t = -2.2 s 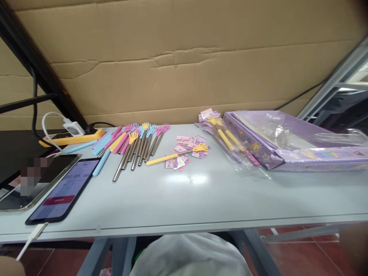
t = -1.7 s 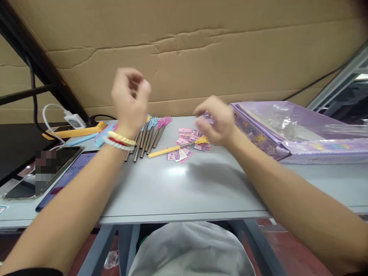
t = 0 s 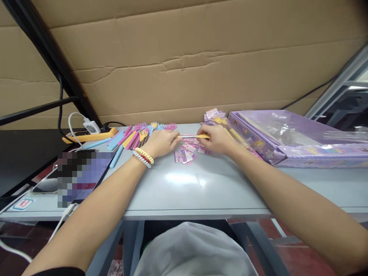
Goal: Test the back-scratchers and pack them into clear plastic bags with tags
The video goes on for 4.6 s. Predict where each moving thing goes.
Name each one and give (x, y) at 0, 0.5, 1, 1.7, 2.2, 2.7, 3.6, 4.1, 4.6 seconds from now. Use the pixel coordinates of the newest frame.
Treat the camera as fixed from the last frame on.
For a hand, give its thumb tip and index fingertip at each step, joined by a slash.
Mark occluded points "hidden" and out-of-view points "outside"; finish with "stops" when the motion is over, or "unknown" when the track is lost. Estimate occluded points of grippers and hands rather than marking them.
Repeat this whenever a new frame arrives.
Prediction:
yellow telescopic back-scratcher: (185, 137) (186, 139) (190, 115) (206, 110) (197, 115) (185, 116) (180, 137) (180, 139) (180, 143)
left hand: (180, 139)/(177, 140) (185, 141)/(179, 141) (160, 122)/(156, 128) (146, 118)/(143, 123) (125, 117)/(124, 126) (132, 113)/(129, 122) (179, 131)/(169, 141) (179, 134)/(169, 143) (183, 138)/(171, 148)
right hand: (201, 139)/(201, 139) (197, 140)/(199, 139) (227, 103)/(230, 106) (294, 98)/(299, 96) (299, 100)/(292, 100) (260, 106)/(256, 106) (185, 137)/(191, 140) (185, 138)/(191, 142) (186, 148)/(194, 151)

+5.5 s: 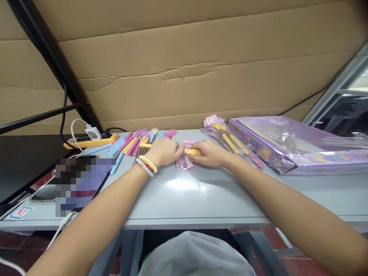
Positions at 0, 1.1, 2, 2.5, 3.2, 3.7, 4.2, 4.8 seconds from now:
yellow telescopic back-scratcher: (182, 150) (183, 143) (182, 135) (164, 122) (198, 142) (203, 143) (204, 142) (206, 144)
clear plastic bag: hidden hidden (303, 127) (196, 130) (190, 151) (197, 155) (198, 154) (195, 149)
left hand: (184, 145)/(173, 154) (181, 144)/(171, 148) (179, 137)/(171, 143) (166, 127)/(164, 126) (191, 148)/(191, 146) (174, 175)/(165, 164) (195, 239)/(185, 208) (178, 147)/(179, 150)
right hand: (187, 156)/(196, 157) (264, 128)/(275, 132) (297, 127)/(302, 121) (199, 138)/(189, 127) (191, 150)/(190, 153) (193, 136)/(194, 148) (193, 139)/(195, 150) (197, 143)/(190, 146)

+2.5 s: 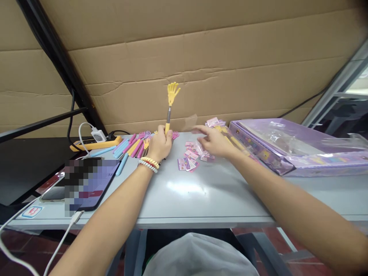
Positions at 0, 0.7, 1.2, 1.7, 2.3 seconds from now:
yellow telescopic back-scratcher: (168, 124) (201, 143) (206, 144) (207, 144) (209, 145)
clear plastic bag: (198, 132) (194, 152) (199, 156) (201, 155) (198, 150)
left hand: (170, 129)/(168, 129) (194, 149)/(194, 147) (178, 175)/(169, 165) (200, 235)/(190, 206) (182, 149)/(182, 151)
right hand: (202, 139)/(192, 129) (194, 151)/(193, 154) (196, 138)/(197, 149) (196, 141)/(198, 152) (200, 145)/(193, 147)

